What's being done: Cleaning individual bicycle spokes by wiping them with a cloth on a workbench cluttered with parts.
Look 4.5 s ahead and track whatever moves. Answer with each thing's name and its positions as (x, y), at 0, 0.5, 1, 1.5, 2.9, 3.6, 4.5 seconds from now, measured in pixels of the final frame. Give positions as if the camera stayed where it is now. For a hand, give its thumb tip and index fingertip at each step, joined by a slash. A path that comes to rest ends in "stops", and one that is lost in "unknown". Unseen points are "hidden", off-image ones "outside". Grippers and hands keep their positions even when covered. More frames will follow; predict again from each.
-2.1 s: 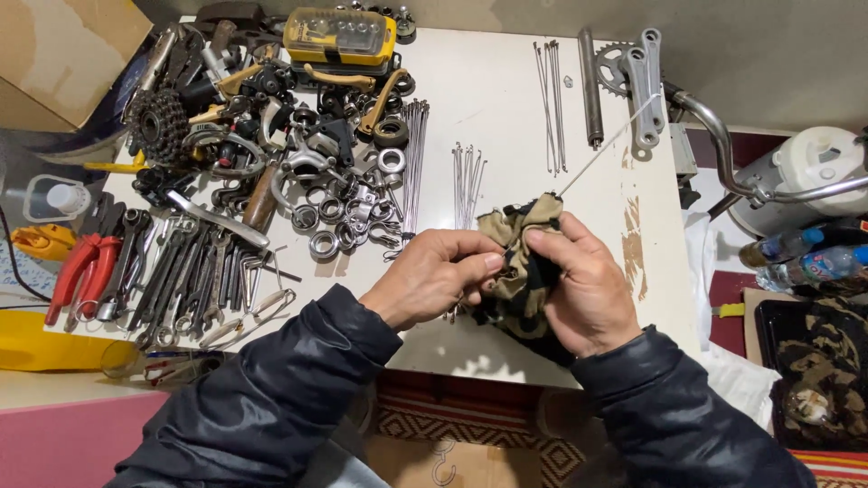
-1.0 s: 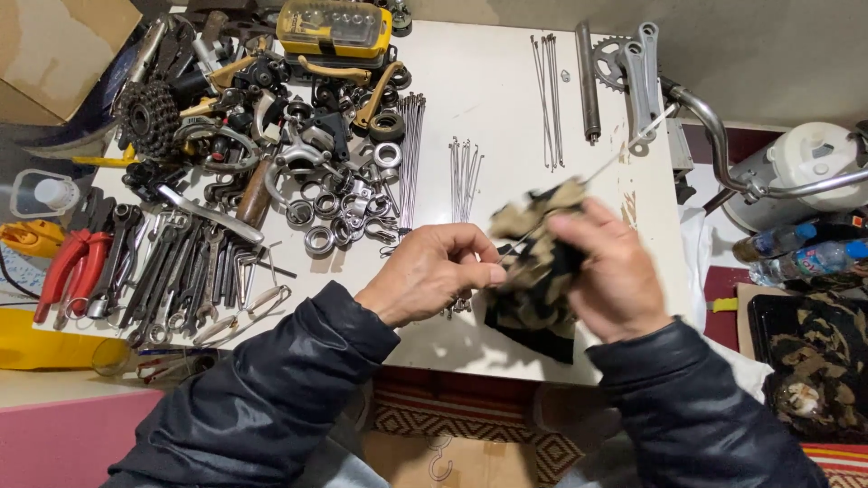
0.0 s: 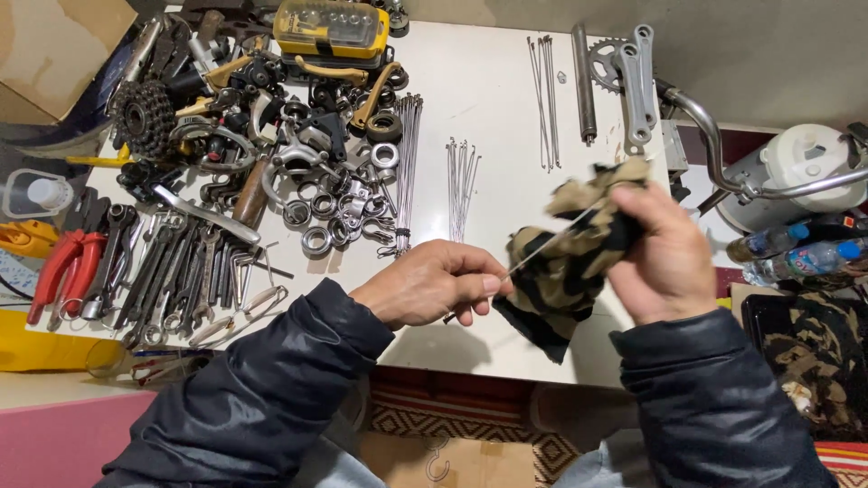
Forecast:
black and tan striped cloth: (570, 258) (533, 266) (585, 252) (535, 276) (530, 275) (552, 263) (599, 267)
thin metal bicycle spoke: (553, 239) (564, 203) (572, 234) (612, 176) (529, 120) (548, 83) hidden
left hand: (500, 282)/(509, 296) (496, 272)/(495, 259) (498, 288)/(499, 287) (493, 251)/(495, 237) (545, 156)/(542, 157) (564, 132)/(552, 135) (494, 256)/(466, 256)
right hand: (613, 192)/(608, 179) (531, 226)/(531, 210) (656, 172)/(661, 171) (534, 239)/(536, 223) (559, 291)/(542, 278) (565, 307)/(540, 285) (620, 214)/(618, 190)

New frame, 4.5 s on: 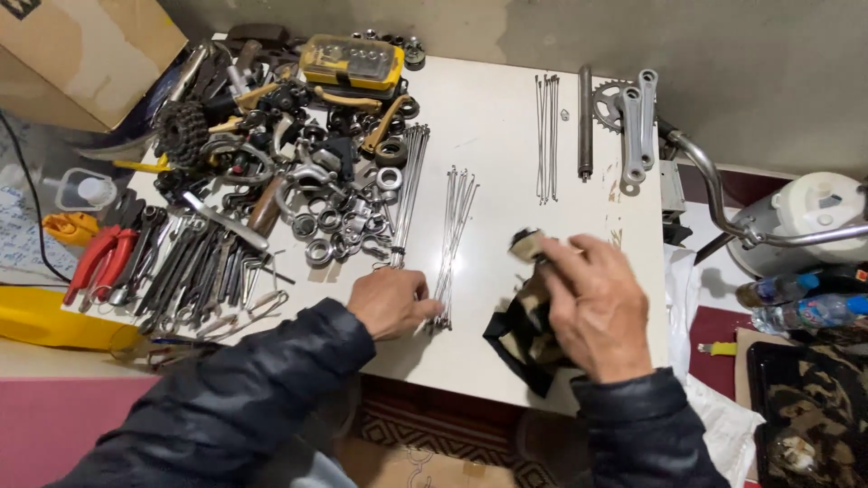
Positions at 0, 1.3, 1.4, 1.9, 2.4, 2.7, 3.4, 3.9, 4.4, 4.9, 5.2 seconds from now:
black and tan striped cloth: (529, 319) (539, 310) (542, 310) (483, 306) (494, 303) (520, 291) (520, 294) (469, 330) (503, 314) (514, 305) (508, 308)
thin metal bicycle spoke: hidden (443, 254) (440, 262) (463, 286) (487, 294) (499, 289) (510, 289) (504, 276) (506, 284) stops
left hand: (440, 308)/(418, 307) (445, 294)/(433, 296) (441, 287)/(439, 291) (459, 298)/(466, 294) (447, 330)/(458, 326) (425, 343)/(434, 336) (436, 348)/(447, 345) (443, 320)/(459, 323) (428, 324)/(437, 324) (437, 334)/(444, 325) (437, 325)/(446, 322)
right hand: (545, 270)/(542, 248) (555, 317)/(563, 304) (566, 290)/(566, 282) (499, 286)/(498, 269) (523, 245)/(521, 242) (567, 226)/(557, 224) (575, 227)/(567, 231) (476, 292)/(478, 291) (542, 248)/(538, 259) (575, 236)/(568, 239) (554, 243)/(550, 243)

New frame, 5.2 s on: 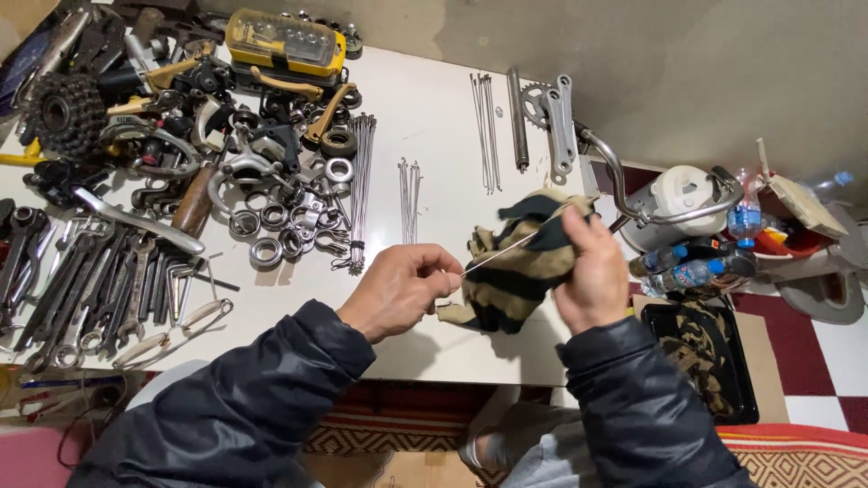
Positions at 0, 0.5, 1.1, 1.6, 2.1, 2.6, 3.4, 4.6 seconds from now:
black and tan striped cloth: (518, 263) (512, 268) (479, 289) (521, 262) (494, 268) (502, 267) (501, 270) (493, 272)
left hand: (452, 278)/(458, 276) (456, 284)/(471, 291) (459, 276)/(463, 271) (447, 284)/(451, 277) (447, 277)/(451, 274) (459, 281)/(469, 284) (459, 286)/(464, 277) (464, 291)/(464, 286)
right hand: (567, 203)/(560, 204) (557, 216)/(553, 222) (480, 245)/(480, 251) (574, 199)/(566, 203) (530, 208)/(524, 211) (530, 213)/(523, 212) (525, 215)/(527, 229) (530, 219)/(534, 235)

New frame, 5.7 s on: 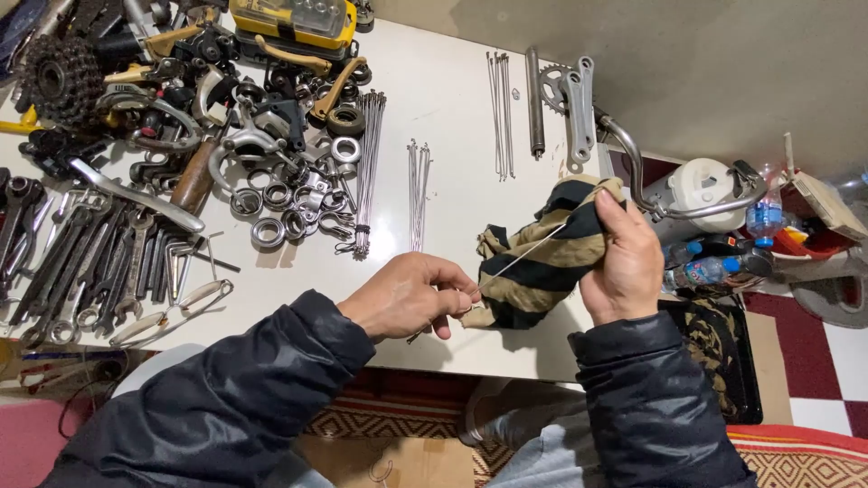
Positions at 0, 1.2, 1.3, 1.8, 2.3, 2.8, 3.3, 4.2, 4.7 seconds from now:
black and tan striped cloth: (545, 255) (488, 284) (500, 267) (513, 263) (533, 253) (495, 261) (511, 251) (479, 265) (531, 251)
thin metal bicycle spoke: (522, 255) (512, 228) (517, 236) (516, 246) (514, 267) (515, 228) (505, 199) (526, 220) (529, 238)
left hand: (467, 302)/(477, 303) (471, 277)/(472, 271) (477, 286)/(477, 280) (479, 283)/(488, 284) (473, 308)/(481, 315) (479, 279)/(481, 268) (458, 244)/(466, 244) (467, 264)/(478, 262) (470, 273)/(484, 276)
right hand: (603, 192)/(594, 193) (486, 239)/(494, 256) (521, 216)/(527, 235) (540, 204)/(545, 225) (588, 186)/(588, 210) (524, 213)/(520, 227) (562, 211)/(552, 195) (489, 234)/(485, 227) (567, 214)/(564, 192)

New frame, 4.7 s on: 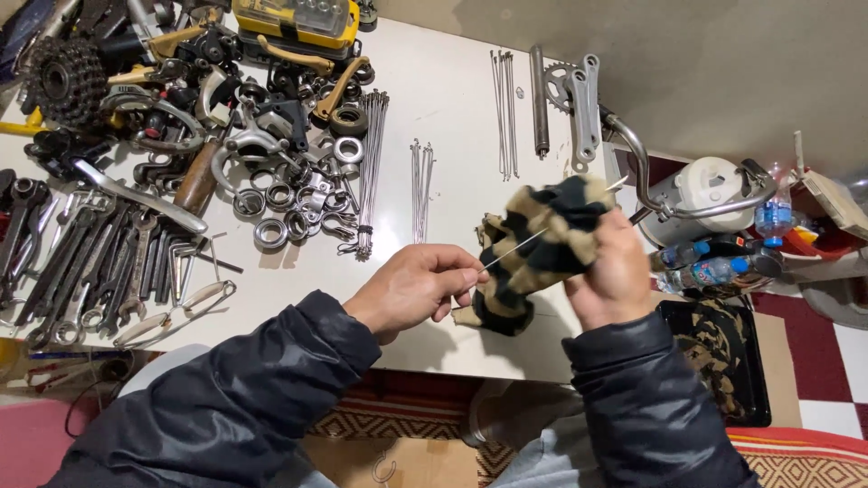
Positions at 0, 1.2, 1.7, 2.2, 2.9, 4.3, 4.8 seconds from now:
black and tan striped cloth: (534, 252) (508, 266) (503, 265) (552, 250) (506, 269) (550, 250) (524, 260)
thin metal bicycle spoke: (532, 239) (540, 223) (547, 220) (543, 246) (549, 225) (541, 242) (545, 232)
left hand: (472, 274)/(486, 277) (471, 262)/(480, 253) (478, 260)/(494, 264) (467, 279)/(483, 288) (476, 268)/(490, 268) stops
right hand: (571, 215)/(568, 192) (551, 218)/(543, 212) (524, 218)/(518, 221) (612, 196)/(605, 186) (549, 224)/(543, 223) (605, 194)/(597, 183) (570, 206)/(561, 207)

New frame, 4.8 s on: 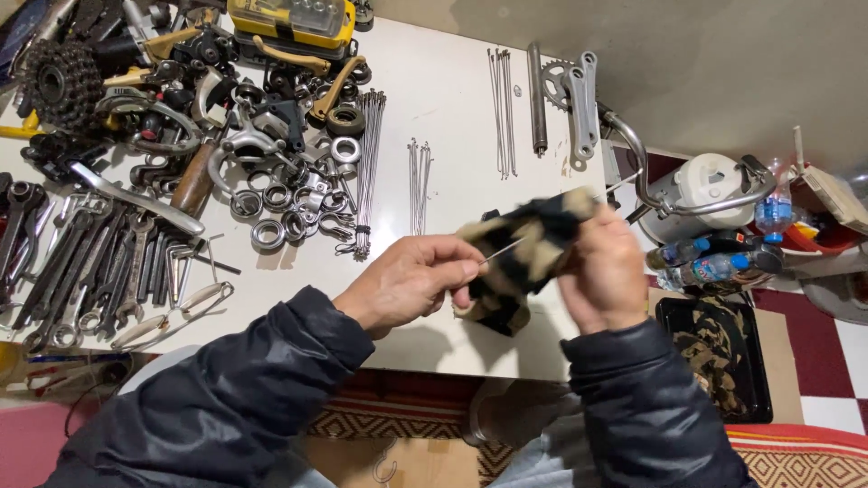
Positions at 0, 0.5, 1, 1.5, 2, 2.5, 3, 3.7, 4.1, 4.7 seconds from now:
black and tan striped cloth: (522, 258) (515, 262) (547, 247) (505, 267) (545, 249) (498, 269) (552, 246) (547, 248) (520, 261) (546, 247)
thin metal bicycle spoke: (542, 229) (548, 220) (537, 245) (559, 218) (538, 243) (545, 218) (538, 240) (539, 243) (547, 225) (540, 240)
left hand: (470, 268)/(486, 271) (477, 264)/(495, 267) (464, 279)/(480, 290) (480, 256)/(489, 254) (470, 274)/(478, 280) (474, 259)/(489, 265) (473, 276)/(482, 273) (470, 277)/(486, 279) (479, 268)/(493, 272) (475, 277)/(483, 278)
right hand: (567, 203)/(559, 205) (540, 217)/(535, 216) (614, 192)/(605, 186) (530, 209)/(526, 221) (609, 194)/(601, 185) (509, 231)/(507, 235) (614, 185)/(608, 178) (620, 193)/(609, 189) (563, 197)/(555, 211) (625, 193)/(620, 189)

